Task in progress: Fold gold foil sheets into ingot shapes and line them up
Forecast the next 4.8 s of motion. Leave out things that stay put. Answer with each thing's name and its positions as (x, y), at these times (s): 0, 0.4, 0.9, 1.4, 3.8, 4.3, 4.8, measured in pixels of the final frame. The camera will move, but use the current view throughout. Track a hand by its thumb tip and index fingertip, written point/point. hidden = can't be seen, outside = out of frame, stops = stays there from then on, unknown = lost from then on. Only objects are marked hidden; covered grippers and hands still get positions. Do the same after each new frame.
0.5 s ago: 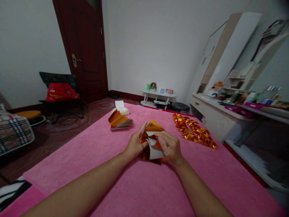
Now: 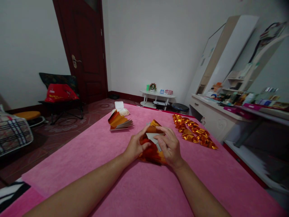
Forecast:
stack of gold foil sheets: (153, 143) (152, 143) (153, 143) (155, 142) (122, 118) stops
gold foil sheet with white back: hidden hidden hidden hidden (140, 121) (157, 131) (156, 163)
left hand: (151, 144)/(150, 124) (150, 143)/(151, 127) (151, 144)/(152, 127) (149, 143)/(157, 134) (141, 127)/(142, 128) (146, 130)/(143, 132) (142, 162)/(143, 166)
right hand: (160, 139)/(154, 138) (160, 139)/(154, 138) (161, 140)/(155, 139) (166, 139)/(158, 136) (159, 138)/(153, 139) (168, 130)/(163, 128) (156, 150)/(156, 137)

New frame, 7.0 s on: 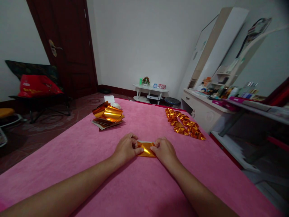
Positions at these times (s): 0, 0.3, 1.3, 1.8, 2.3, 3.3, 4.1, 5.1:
gold foil sheet with white back: (146, 149) (147, 146) (146, 141) stops
left hand: (142, 149)/(137, 150) (142, 146)/(140, 144) (140, 137)/(141, 141) (141, 137)/(141, 141) (141, 138)/(141, 143) (142, 140)/(139, 144) (142, 140)/(137, 146) (140, 138)/(137, 144)
right hand: (154, 147)/(156, 150) (152, 143)/(155, 146) (154, 138)/(151, 139) (155, 138)/(155, 144) (155, 138)/(155, 144) (157, 137)/(153, 141) (156, 138)/(154, 142) (156, 139)/(155, 138)

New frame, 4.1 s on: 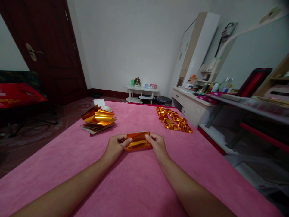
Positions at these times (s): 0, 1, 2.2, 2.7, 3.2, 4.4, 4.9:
left hand: (133, 139)/(129, 145) (131, 138)/(129, 144) (131, 136)/(131, 139) stops

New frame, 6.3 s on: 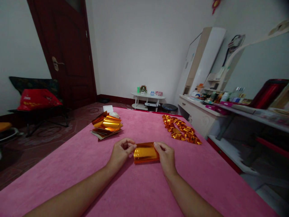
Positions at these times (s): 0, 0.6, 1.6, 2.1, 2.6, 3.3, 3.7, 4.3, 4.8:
gold foil sheet with white back: (146, 153) (144, 156) (145, 157) (144, 156) (144, 155) (136, 138) (138, 137) (145, 139) (142, 136)
left hand: (137, 145)/(134, 145) (134, 151)/(139, 152) unknown
right hand: (156, 144)/(153, 147) (152, 150)/(152, 153) (114, 166)/(132, 143) (146, 167)/(158, 150) (147, 151)/(150, 142) (145, 139)/(143, 141) (144, 142)/(145, 153) (142, 142)/(144, 154) (147, 139)/(145, 150)

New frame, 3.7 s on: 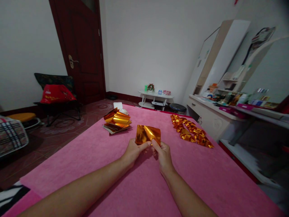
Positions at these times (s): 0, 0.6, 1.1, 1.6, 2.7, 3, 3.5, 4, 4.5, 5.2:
gold foil sheet with white back: (148, 135) (156, 137) (152, 134) (152, 139) (151, 141) (150, 139) (150, 142) (149, 148) (148, 146) (148, 148)
left hand: (151, 142)/(148, 146) (153, 144)/(151, 152) (149, 141)/(147, 148) (146, 136)/(149, 138) (145, 139)/(146, 140) (142, 142)/(145, 143) (142, 146)/(144, 146) (146, 152)/(144, 152) (145, 151)/(146, 153) (139, 146)/(138, 147)
right hand: (154, 140)/(154, 151) (152, 140)/(154, 152) (157, 138)/(154, 148) (153, 141)/(155, 151) (158, 141)/(156, 141) (162, 142)/(158, 143) (160, 146)/(156, 144) (156, 149)/(151, 146) (145, 148)/(149, 137) (160, 147)/(159, 138)

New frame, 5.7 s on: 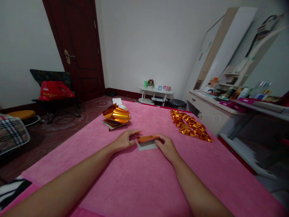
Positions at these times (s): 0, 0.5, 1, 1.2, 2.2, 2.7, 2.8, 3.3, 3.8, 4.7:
gold foil sheet with white back: (147, 142) (148, 147) (148, 151) (148, 150) (149, 153) (147, 153) (148, 154) (149, 157) (149, 157) (151, 161)
left hand: (135, 143)/(143, 133) (144, 144)/(142, 129) (139, 149)/(149, 149) (137, 149)/(149, 147) (141, 155)/(135, 159) (141, 165)/(138, 167) (142, 166)/(140, 165) (142, 163)/(134, 168) (141, 165)/(134, 167) (142, 164)/(137, 171)
right hand: (157, 141)/(153, 136) (157, 138)/(157, 132) (162, 148)/(152, 143) (162, 155)/(153, 148) (157, 163)/(163, 169) (162, 159)/(163, 162) (162, 161)/(160, 162) (162, 164)/(162, 162) (163, 165)/(159, 167) (163, 172)/(168, 179)

